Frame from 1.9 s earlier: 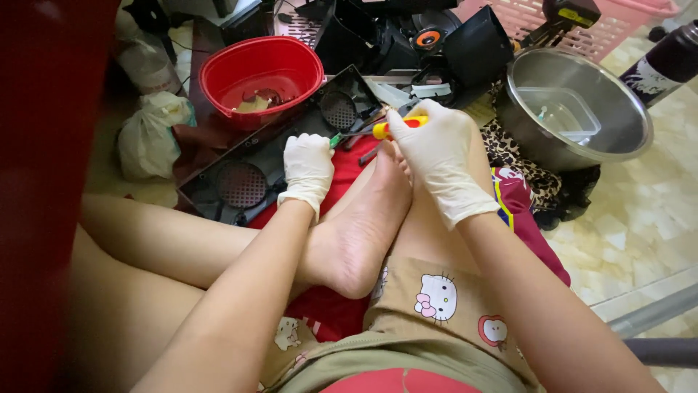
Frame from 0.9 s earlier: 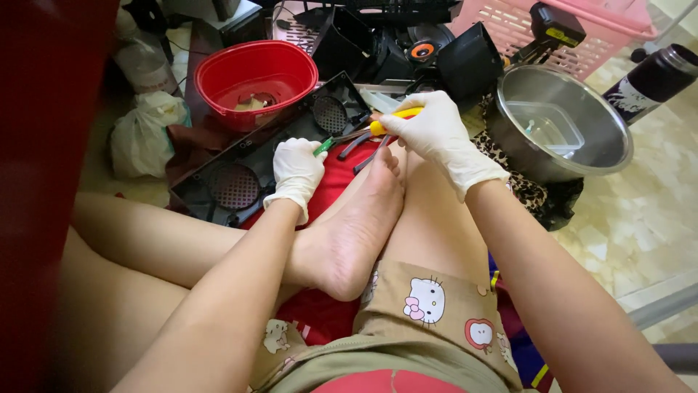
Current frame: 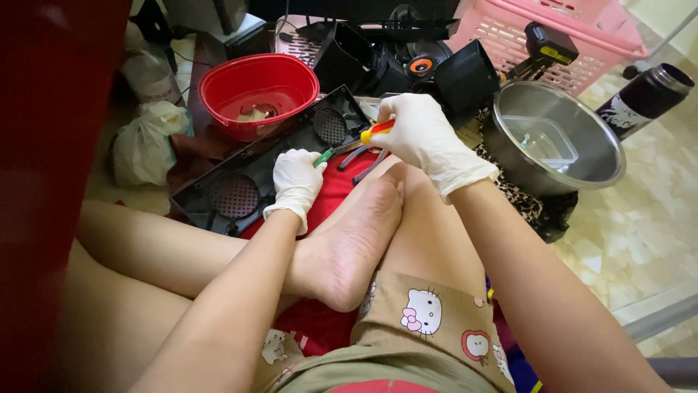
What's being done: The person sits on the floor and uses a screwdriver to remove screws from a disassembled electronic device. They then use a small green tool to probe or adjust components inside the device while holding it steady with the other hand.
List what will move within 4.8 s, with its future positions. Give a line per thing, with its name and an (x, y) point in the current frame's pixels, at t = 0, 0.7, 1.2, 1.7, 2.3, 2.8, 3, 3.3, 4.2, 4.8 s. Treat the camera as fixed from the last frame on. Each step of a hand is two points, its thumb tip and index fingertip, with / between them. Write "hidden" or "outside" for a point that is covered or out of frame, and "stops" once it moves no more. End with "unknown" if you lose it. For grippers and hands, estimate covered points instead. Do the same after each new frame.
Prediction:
yellow and red screwdriver: (370, 134) (366, 124) (359, 114) stops
left hand: (325, 166)/(320, 157) (363, 142)/(365, 112) (358, 129)/(358, 118) (368, 129)/(364, 108) (377, 129)/(366, 109) (373, 126)/(367, 101) (375, 129)/(365, 102) (380, 128)/(362, 114) (374, 130)/(363, 112) (375, 126)/(361, 108)
right hand: (372, 145)/(377, 126) (377, 135)/(367, 116) (359, 86)/(399, 98) (369, 110)/(375, 87) (370, 69)/(412, 85) (374, 104)/(378, 86) (369, 101)/(383, 86) (375, 89)/(404, 100) (368, 107)/(386, 97) (366, 86)/(398, 99)

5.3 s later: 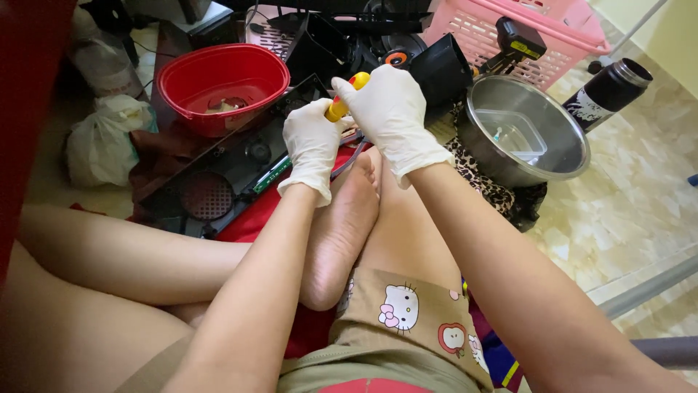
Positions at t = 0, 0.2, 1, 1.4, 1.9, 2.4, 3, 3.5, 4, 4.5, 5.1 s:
yellow and red screwdriver: (337, 109) (337, 110) (344, 112) (340, 114) (344, 117) (341, 123) (334, 124) (399, 130) (396, 133) (396, 130) (388, 137)
left hand: (348, 122)/(333, 109) (348, 122)/(338, 101) (351, 124)/(340, 109) (353, 125)/(341, 110) (354, 128)/(347, 110) (352, 132)/(343, 118) (342, 129)/(340, 124) (328, 148)/(312, 116) (315, 141)/(310, 143) (312, 140)/(308, 137) (313, 148)/(306, 146)
right hand: (339, 83)/(378, 97) (343, 93)/(364, 94) (343, 92)/(378, 99) (348, 103)/(363, 86) (347, 101)/(378, 108) (344, 107)/(367, 110) (323, 116)/(362, 111) (428, 114)/(426, 127) (433, 127)/(423, 139) (434, 124)/(422, 133) (425, 124)/(419, 141)

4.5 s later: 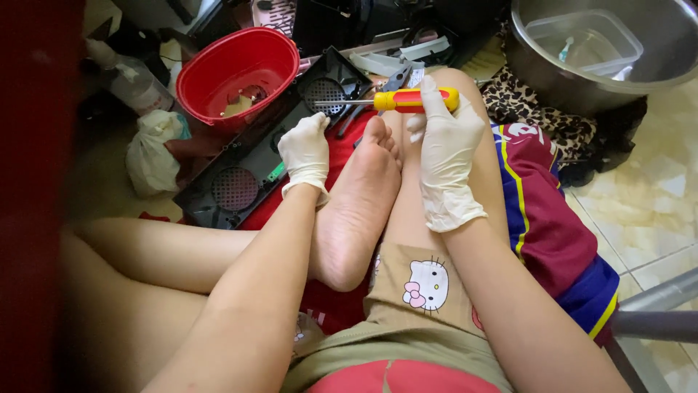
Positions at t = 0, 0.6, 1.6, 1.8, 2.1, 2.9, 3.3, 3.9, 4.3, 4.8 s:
left hand: (325, 122)/(321, 119) (328, 130)/(321, 129) (273, 143)/(261, 135) (275, 143)/(263, 137) (273, 141)/(262, 137) (271, 141)/(264, 141) (270, 141)/(263, 142) (276, 144)/(264, 143) (269, 139)/(261, 143) (269, 139)/(261, 143)
right hand: (432, 83)/(423, 96) (427, 84)/(427, 104) (441, 83)/(437, 103) stops

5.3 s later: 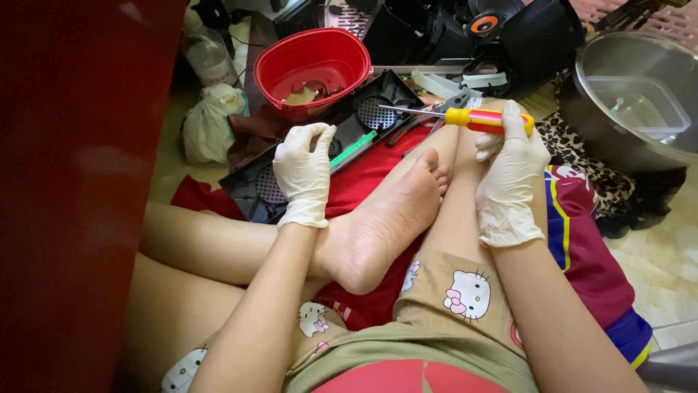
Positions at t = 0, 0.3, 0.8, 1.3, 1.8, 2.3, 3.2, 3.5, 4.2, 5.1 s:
left hand: (337, 130)/(329, 132) (338, 130)/(328, 132) (336, 130)/(329, 132) (336, 130)/(328, 131) (337, 129)/(329, 131) (337, 132)/(328, 132) (339, 135)/(329, 132) (339, 136)/(330, 132) (337, 131)/(329, 132) (308, 84)/(301, 54)

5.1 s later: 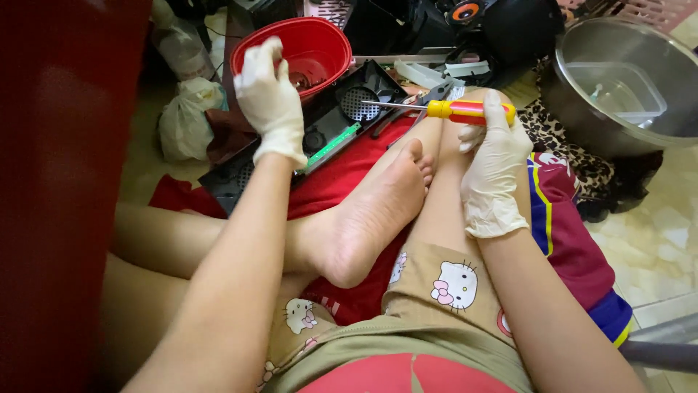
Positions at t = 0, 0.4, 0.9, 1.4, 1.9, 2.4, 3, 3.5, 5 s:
yellow and red screwdriver: (442, 109) (440, 106) (439, 111) (463, 85) (413, 85) (419, 103) (409, 82) (397, 104) (437, 103)
narrow green circuit board strip: (325, 150) (325, 150) (325, 150) (324, 149) (324, 148) (325, 151) (324, 150) (323, 150) (320, 136)
left hand: (285, 71)/(276, 39) (299, 113)/(286, 94) (329, 159)/(313, 148) (325, 156)/(315, 155) (322, 156)/(315, 153) (325, 155)/(321, 152) (323, 155)/(320, 151) (323, 160)/(318, 152) (324, 138)/(315, 139)
right hand: (499, 99)/(483, 98) (496, 89)/(485, 106) (493, 90)/(486, 110) (540, 75)/(506, 73) (490, 23)/(434, 32) (447, 66)/(439, 85) (457, 64)/(431, 65) (408, 77)/(414, 84) (458, 76)/(467, 92)

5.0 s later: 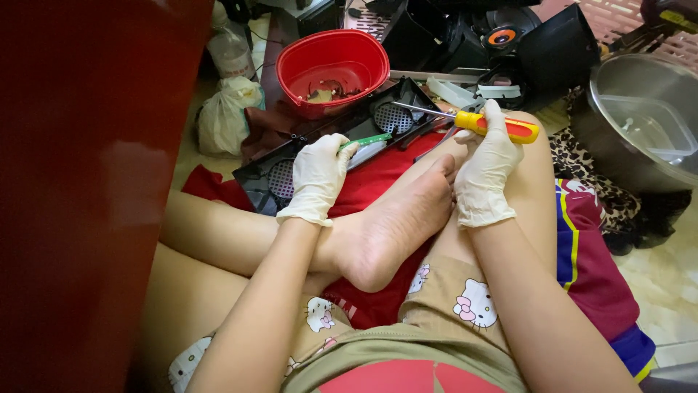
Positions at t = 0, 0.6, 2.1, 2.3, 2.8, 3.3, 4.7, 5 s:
yellow and red screwdriver: (469, 121) (468, 121) (303, 186) (303, 185) (306, 186) (283, 188) (299, 186) (298, 184)
narrow green circuit board strip: (354, 143) hidden (427, 153) (428, 158) (433, 155) (412, 156) (477, 83) (457, 74)
left hand: (357, 145)/(348, 146) (348, 129)/(341, 143) (402, 172)/(401, 174) (406, 181)/(404, 183) (411, 174)/(413, 191) (389, 174)/(391, 189) (286, 129)/(302, 144) (308, 145)/(303, 138)
right hand: (493, 97)/(500, 112) (492, 97)/(499, 112) (442, 145)/(439, 134) (438, 146)/(440, 139) (436, 142)/(435, 132) (422, 155)/(454, 110) (501, 80)/(498, 83) (473, 72)/(471, 74)

